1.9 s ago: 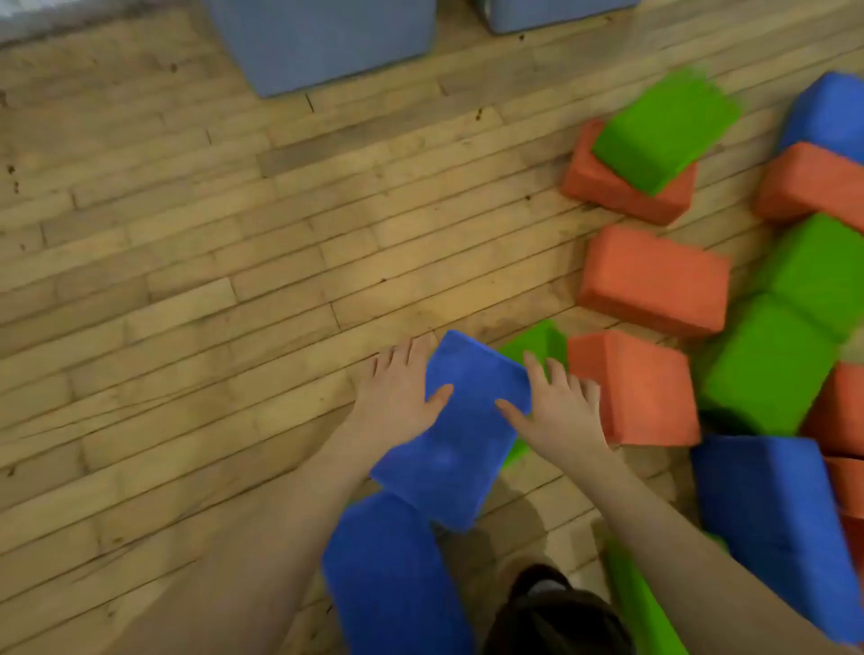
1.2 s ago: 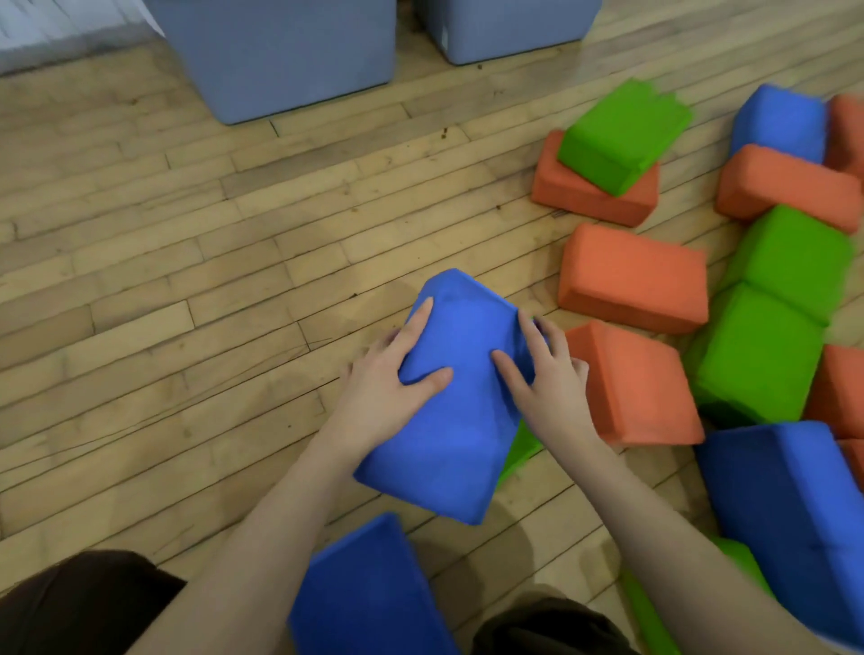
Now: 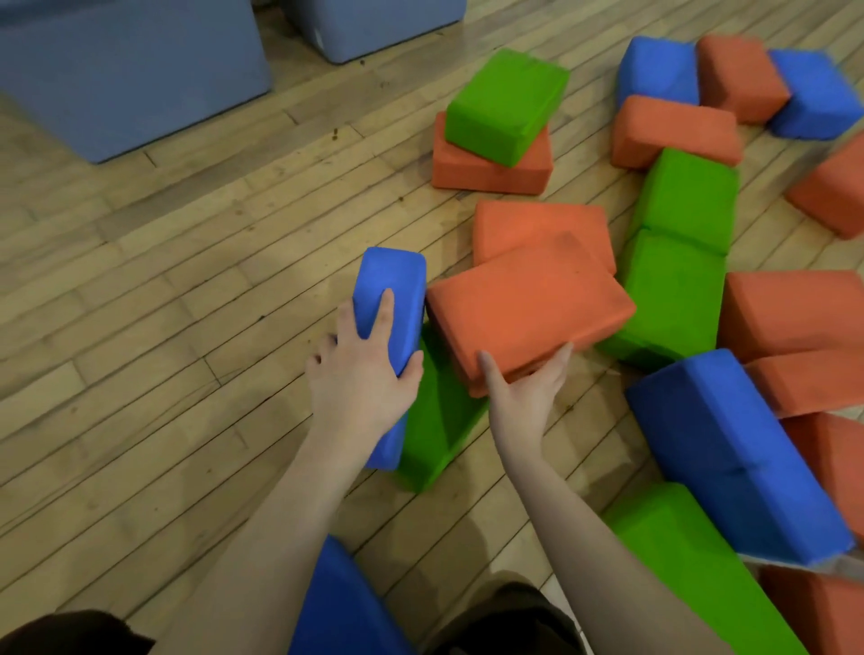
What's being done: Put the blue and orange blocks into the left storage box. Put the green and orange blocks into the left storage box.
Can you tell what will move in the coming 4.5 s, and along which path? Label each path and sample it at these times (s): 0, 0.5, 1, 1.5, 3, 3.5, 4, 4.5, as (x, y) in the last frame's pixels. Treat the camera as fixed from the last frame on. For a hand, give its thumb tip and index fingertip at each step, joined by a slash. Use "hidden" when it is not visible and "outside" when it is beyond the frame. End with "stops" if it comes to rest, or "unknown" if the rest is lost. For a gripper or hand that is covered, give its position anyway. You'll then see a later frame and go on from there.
blue foam block: (387, 351) (371, 350) (334, 351) (76, 70) outside (44, 38) (81, 67) (81, 67)
orange foam block: (529, 311) (495, 282) (437, 239) outside outside (104, 16) (106, 24) (106, 24)
left hand: (415, 346)/(380, 286) (385, 325)/(349, 281) (328, 304)/(294, 275) unknown
right hand: (482, 352)/(569, 344) (467, 318)/(533, 306) (413, 281)/(476, 244) outside outside outside outside (336, 21)/(357, 15)

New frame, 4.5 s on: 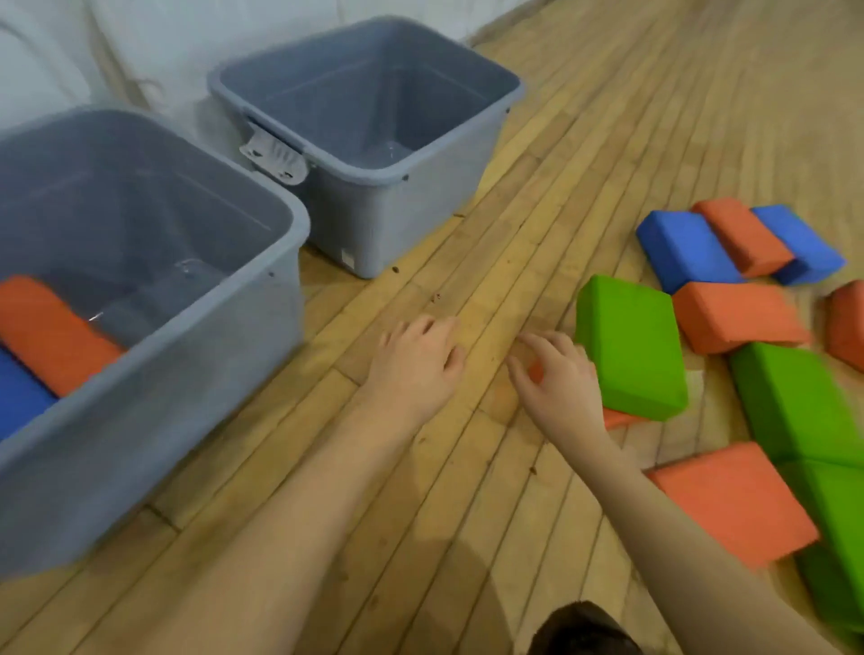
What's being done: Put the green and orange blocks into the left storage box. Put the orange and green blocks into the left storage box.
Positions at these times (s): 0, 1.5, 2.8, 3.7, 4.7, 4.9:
green foam block: (630, 346) (502, 332) (511, 349) (459, 280) (76, 293) (76, 293)
orange foam block: (610, 411) (607, 385) (580, 381) (534, 285) (102, 244) (102, 244)
left hand: (460, 338)/(458, 309) (514, 376)/(494, 346) (594, 413)/(577, 390) (488, 319)/(474, 287) (119, 276)/(134, 252) (334, 318)/(339, 283)
right hand: (510, 356)/(520, 332) (543, 370)/(549, 345) (605, 363)/(626, 335) (524, 325)/(558, 260) (235, 242)/(234, 213) (441, 306)/(435, 283)

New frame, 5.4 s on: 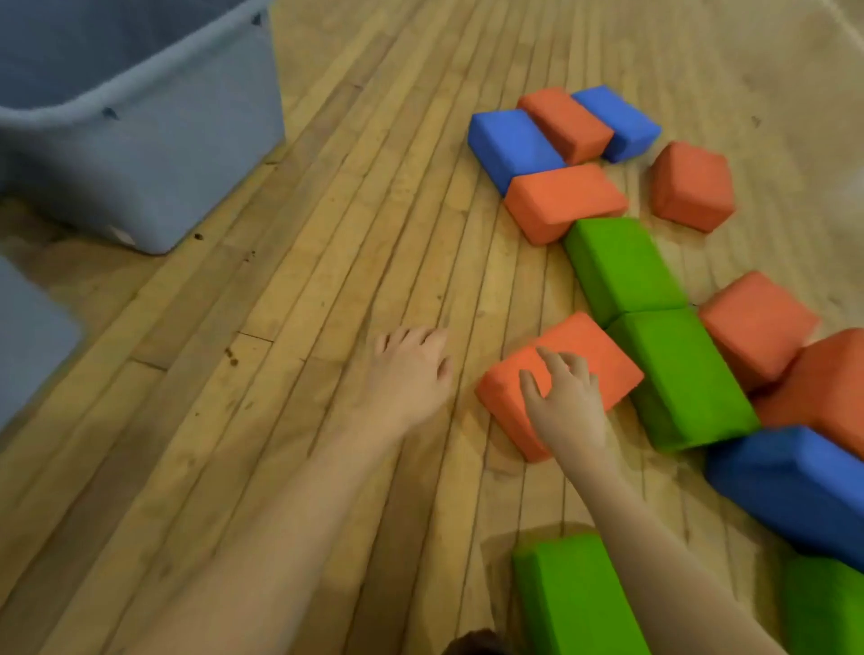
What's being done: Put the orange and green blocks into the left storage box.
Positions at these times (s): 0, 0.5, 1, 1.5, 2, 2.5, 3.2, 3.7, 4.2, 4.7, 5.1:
orange foam block: (559, 382) (567, 378) (498, 373) (494, 429) (483, 405) (474, 422) (434, 401) outside outside outside outside
green foam block: (578, 597) (578, 597) (578, 597) (578, 597) (636, 584) (623, 557) (581, 521) (156, 280) outside outside outside
left hand: (451, 348)/(448, 318) (526, 386)/(507, 348) (478, 404)/(452, 366) (493, 475)/(487, 416) (483, 479)/(482, 429) (473, 503)/(473, 452) (433, 475)/(431, 423) outside outside outside outside
right hand: (525, 369)/(542, 345) (547, 394)/(590, 378) (508, 403)/(541, 373) (554, 507)/(598, 473) (536, 496)/(605, 454) (537, 549)/(561, 493) (495, 520)/(520, 445) outside outside outside (73, 429)/(89, 373)

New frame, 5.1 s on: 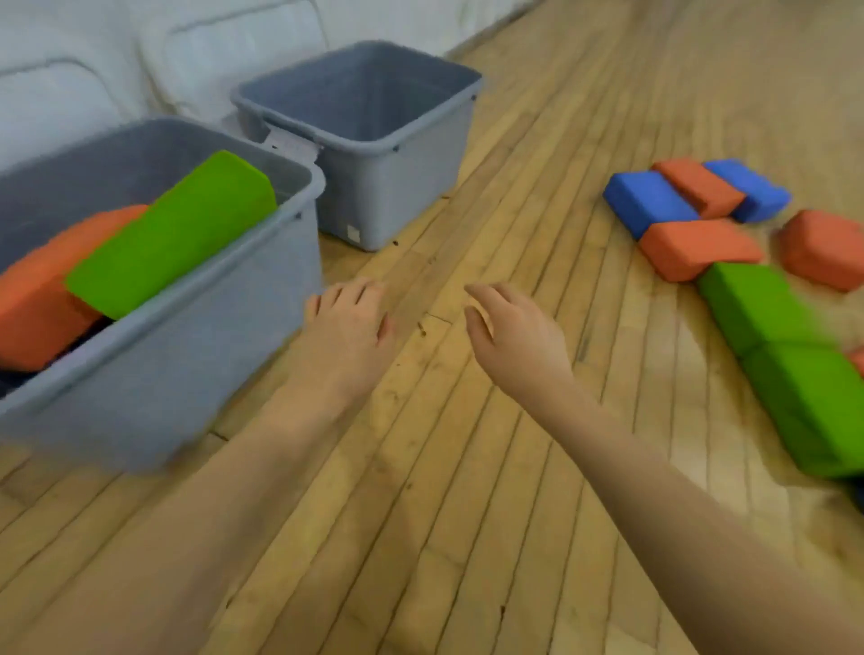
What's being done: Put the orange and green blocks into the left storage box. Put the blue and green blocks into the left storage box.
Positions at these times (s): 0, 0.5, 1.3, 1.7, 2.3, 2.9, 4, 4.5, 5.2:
green foam block: outside outside outside outside outside outside outside (841, 380) (110, 21)
left hand: (388, 319)/(380, 299) (860, 601)/(846, 560) outside outside outside outside (828, 603)/(801, 540) (810, 380)/(761, 338) (16, 121)/outside
right hand: (469, 302)/(464, 278) outside outside outside outside outside outside outside (78, 102)/(128, 52)

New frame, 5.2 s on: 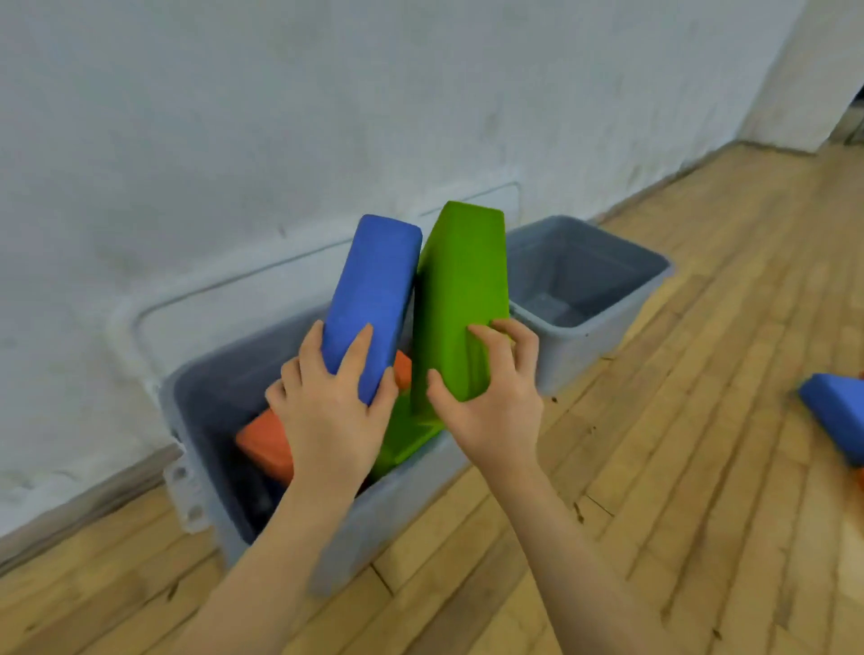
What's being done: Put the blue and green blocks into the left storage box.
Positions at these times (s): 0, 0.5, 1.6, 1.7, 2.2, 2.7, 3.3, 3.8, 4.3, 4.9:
blue foam block: (370, 304) (301, 331) hidden hidden hidden hidden hidden hidden hidden hidden
green foam block: (460, 308) (371, 334) hidden hidden hidden hidden hidden hidden hidden (431, 340)
left hand: (385, 369)/(365, 337) (316, 374)/(306, 350) outside outside outside outside outside outside outside outside
right hand: (431, 368)/(466, 329) (381, 342)/(395, 315) outside outside outside outside outside outside outside outside

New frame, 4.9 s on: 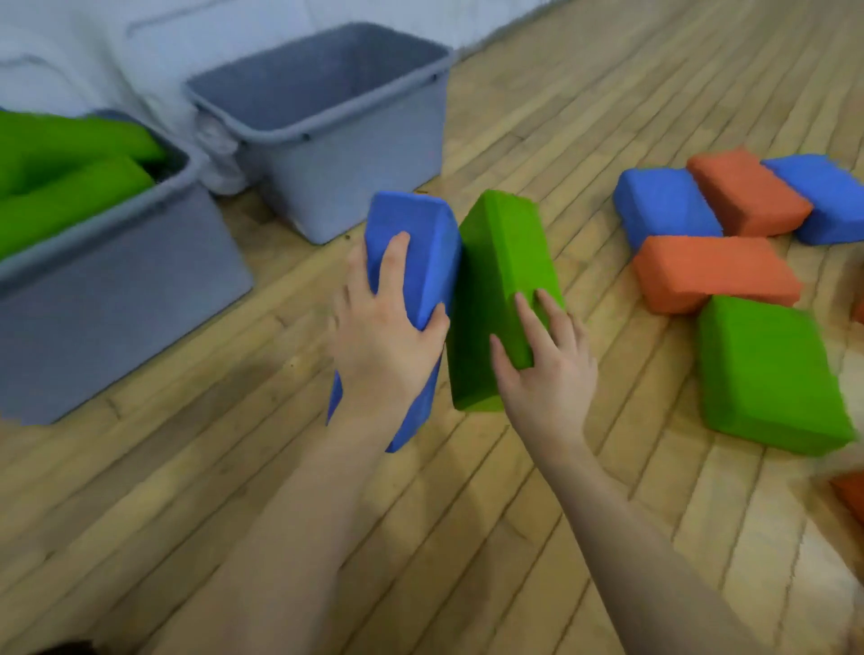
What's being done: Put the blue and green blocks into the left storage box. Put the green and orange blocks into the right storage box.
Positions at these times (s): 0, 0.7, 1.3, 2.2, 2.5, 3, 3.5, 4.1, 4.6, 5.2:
blue foam block: (402, 311) outside outside outside outside outside outside hidden hidden hidden
green foam block: (502, 297) outside outside outside outside outside outside outside hidden hidden
green foam block: (769, 373) (769, 373) (769, 373) (769, 373) (769, 373) (769, 373) (769, 373) (769, 373) (769, 373) (730, 371)
left hand: (439, 304)/(400, 235) outside outside outside outside outside outside (178, 126)/(190, 115) (600, 281)/(600, 260) (738, 373)/(718, 328)
right hand: (493, 337)/(511, 297) outside outside outside outside outside/(15, 4) outside (249, 115)/(256, 110) (649, 296)/(666, 278) (764, 363)/(801, 351)

